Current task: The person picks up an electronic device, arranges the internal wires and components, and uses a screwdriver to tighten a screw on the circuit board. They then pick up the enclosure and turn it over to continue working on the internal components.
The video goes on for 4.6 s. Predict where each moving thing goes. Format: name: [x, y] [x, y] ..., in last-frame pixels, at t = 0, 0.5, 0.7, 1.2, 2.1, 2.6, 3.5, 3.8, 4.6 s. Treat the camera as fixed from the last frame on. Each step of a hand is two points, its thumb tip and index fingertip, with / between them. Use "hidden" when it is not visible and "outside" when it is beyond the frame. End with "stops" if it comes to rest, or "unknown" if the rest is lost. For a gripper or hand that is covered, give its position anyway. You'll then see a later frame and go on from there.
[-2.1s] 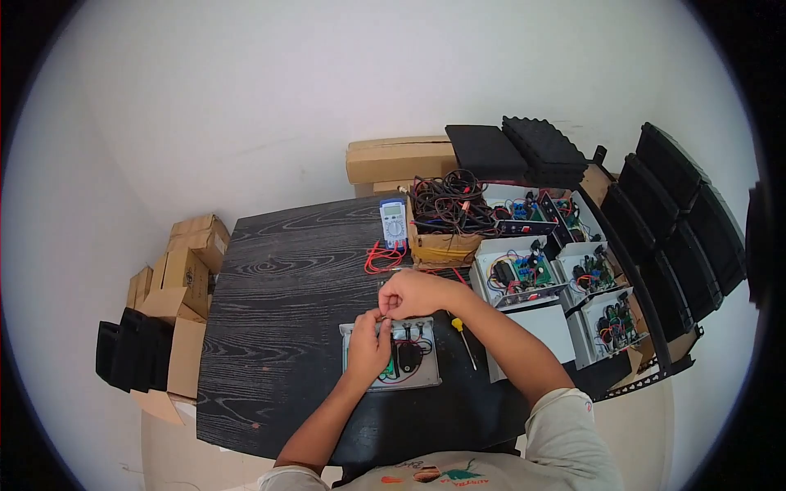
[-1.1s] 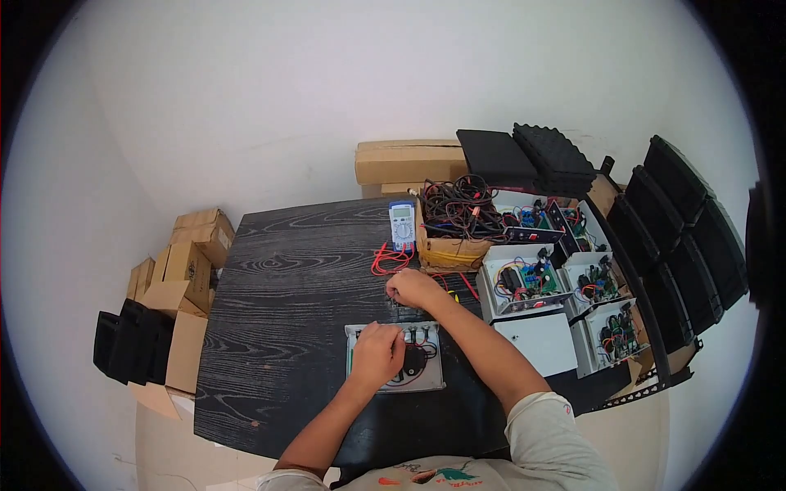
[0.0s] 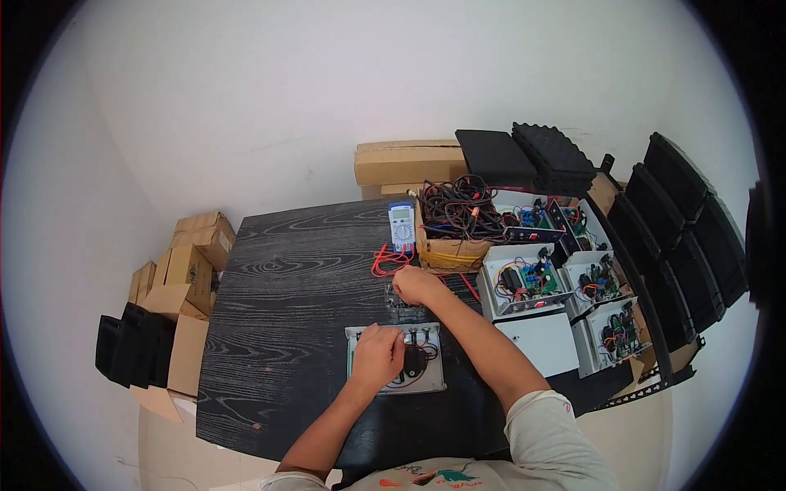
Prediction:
small metal screw: hidden hidden [408, 300] [413, 337] [421, 346] [425, 350] [422, 347] [423, 347] hidden
left hand: [400, 337]/[400, 337] [400, 336]/[399, 336] [398, 335]/[398, 333] [408, 343]/[409, 339] [416, 352]/[416, 348] [422, 358]/[420, 351] [417, 353]/[420, 345] [415, 352]/[419, 345] [409, 356]/[408, 346]
right hand: [404, 293]/[403, 294] [403, 298]/[400, 293] [403, 312]/[400, 306] [416, 339]/[414, 336] [427, 344]/[423, 339] [427, 353]/[426, 349] [425, 353]/[418, 347] [427, 350]/[419, 347] [425, 361]/[426, 345]

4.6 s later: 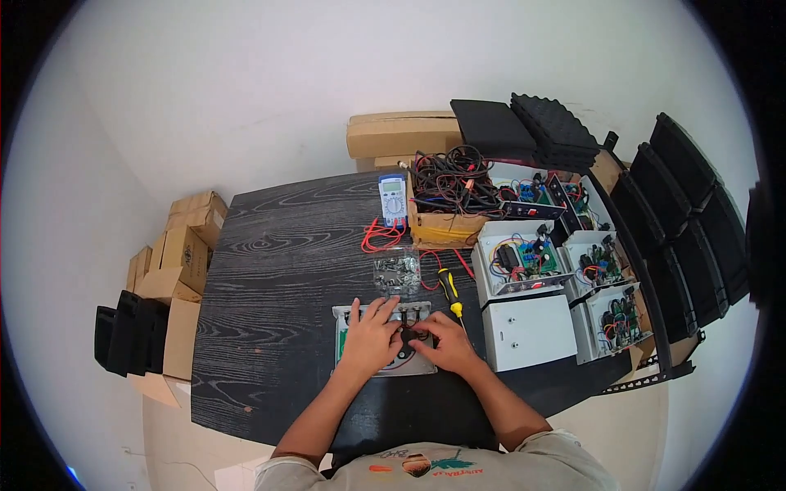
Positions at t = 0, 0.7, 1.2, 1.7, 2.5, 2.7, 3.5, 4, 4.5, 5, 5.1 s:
small open metal enclosure with circuit board: [384, 340] [387, 341] [377, 321] [372, 324] stops
small metal nut: hidden hidden hidden hidden hidden hidden hidden hidden [390, 263] [397, 310] [397, 309]
left hand: [398, 338]/[397, 327] [395, 384]/[401, 330] [375, 378]/[379, 306] [372, 378]/[376, 311] [358, 373]/[382, 313] stops
right hand: [414, 344]/[416, 326] [451, 325]/[444, 304] [393, 373]/[393, 301] [389, 375]/[388, 307] [386, 375]/[392, 308] [392, 361]/[395, 309] [400, 257]/[401, 258] [400, 256]/[400, 258] [394, 261]/[397, 256] [397, 313]/[397, 308] [397, 312]/[398, 307]

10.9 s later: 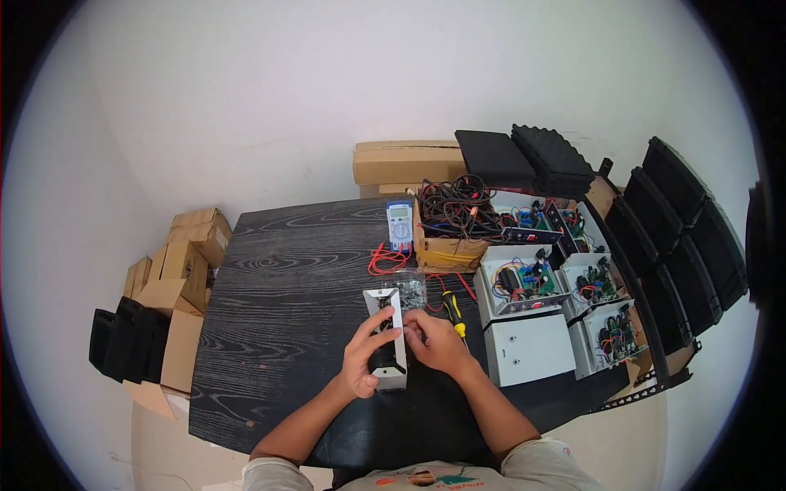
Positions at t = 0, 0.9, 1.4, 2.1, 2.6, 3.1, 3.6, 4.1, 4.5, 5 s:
small open metal enclosure with circuit board: [386, 340] [392, 339] [416, 338] [386, 355] stops
yellow and black screwdriver: [462, 333] [462, 333] [462, 333] [462, 333] [462, 333] [452, 328] [404, 322] [399, 324] stops
left hand: [373, 377]/[397, 328] [385, 382]/[404, 328] [410, 391]/[388, 301] [388, 390]/[401, 319] [387, 391]/[403, 322] [393, 393]/[387, 318] stops
right hand: [406, 332]/[407, 322] [410, 328]/[407, 324] [436, 335]/[434, 313] [441, 335]/[450, 305] [437, 338]/[446, 308] [448, 328]/[444, 307] [415, 321]/[423, 287] [408, 326]/[411, 296] [405, 330]/[407, 305] [400, 333]/[408, 304]

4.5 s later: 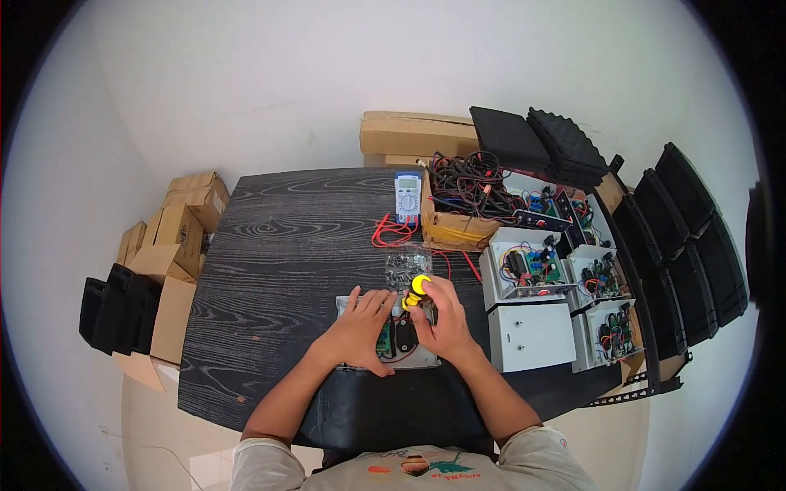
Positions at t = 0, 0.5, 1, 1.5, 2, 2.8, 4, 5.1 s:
yellow and black screwdriver: [409, 303] [409, 304] [408, 303] [409, 302] [420, 305] [413, 312] [415, 331] [416, 330]
right hand: [412, 308]/[418, 281] [407, 310]/[419, 281] [406, 307]/[412, 276] [406, 302]/[417, 269] [413, 303]/[430, 272] [414, 316]/[427, 283] [412, 338]/[421, 307] [409, 339]/[422, 306]

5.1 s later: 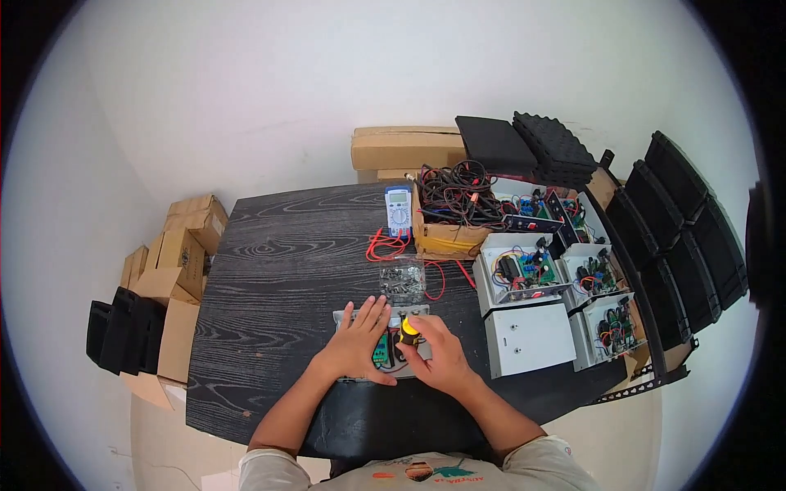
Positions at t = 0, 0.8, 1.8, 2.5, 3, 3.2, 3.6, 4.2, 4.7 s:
small open metal enclosure with circuit board: [383, 342] [383, 342] [383, 342] [381, 354] [371, 380] [365, 387] [375, 384] [401, 385] [401, 369]
yellow and black screwdriver: [407, 339] [455, 315] stops
right hand: [403, 348]/[412, 315] [443, 304]/[448, 284] [418, 322]/[417, 303] [423, 335]/[422, 319] [409, 398]/[406, 386] [398, 422]/[393, 412] [418, 391]/[413, 379] [425, 425]/[411, 355] [422, 410]/[410, 342]

